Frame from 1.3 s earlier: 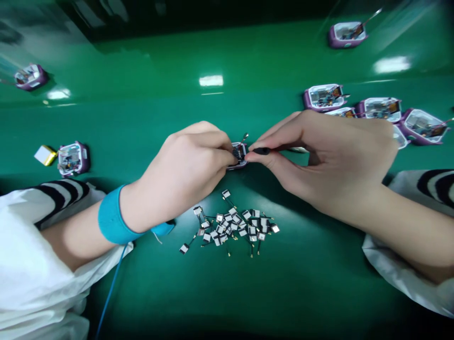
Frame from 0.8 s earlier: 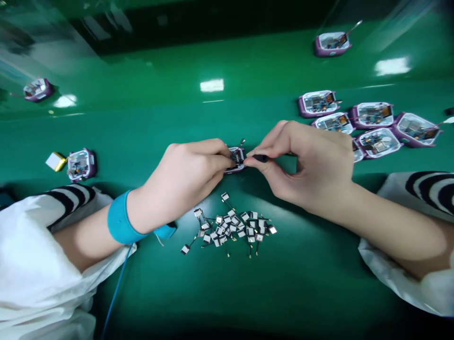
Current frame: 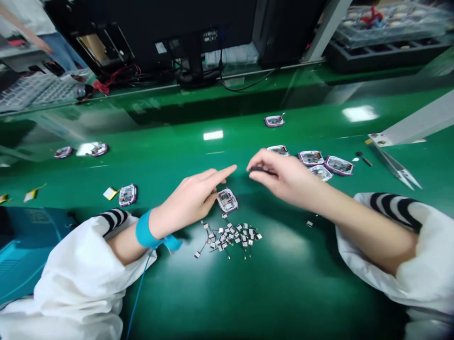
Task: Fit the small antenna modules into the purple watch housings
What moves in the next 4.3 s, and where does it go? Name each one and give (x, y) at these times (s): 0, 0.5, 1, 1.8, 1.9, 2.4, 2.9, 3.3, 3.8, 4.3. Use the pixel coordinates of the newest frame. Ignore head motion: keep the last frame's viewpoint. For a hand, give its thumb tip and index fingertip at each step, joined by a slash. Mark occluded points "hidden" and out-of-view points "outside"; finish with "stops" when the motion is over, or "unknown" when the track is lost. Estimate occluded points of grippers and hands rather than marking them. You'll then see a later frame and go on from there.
purple watch housing: (227, 200) (230, 192) (237, 198) (230, 193) (229, 193) (231, 198) (222, 185) (187, 139) (177, 142) (177, 142)
purple watch housing: (275, 121) (275, 121) (275, 121) (275, 121) (275, 121) (275, 121) (275, 121) (247, 126) (236, 151) (227, 188)
left hand: (220, 194)/(240, 170) (232, 202)/(239, 161) (236, 208)/(242, 162) (239, 204)/(235, 158) (240, 204)/(235, 158) (242, 211)/(239, 167) (233, 193)/(225, 154) (193, 133)/(190, 126) (225, 220)/(239, 228) (218, 215)/(229, 198)
right hand: (249, 175)/(250, 173) (241, 192)/(241, 191) (241, 189)/(245, 193) (239, 185)/(237, 185) (239, 184)/(237, 183) (239, 191)/(240, 192) (230, 172)/(225, 174) (245, 126)/(244, 120) (235, 159)/(232, 141) (232, 208)/(231, 197)

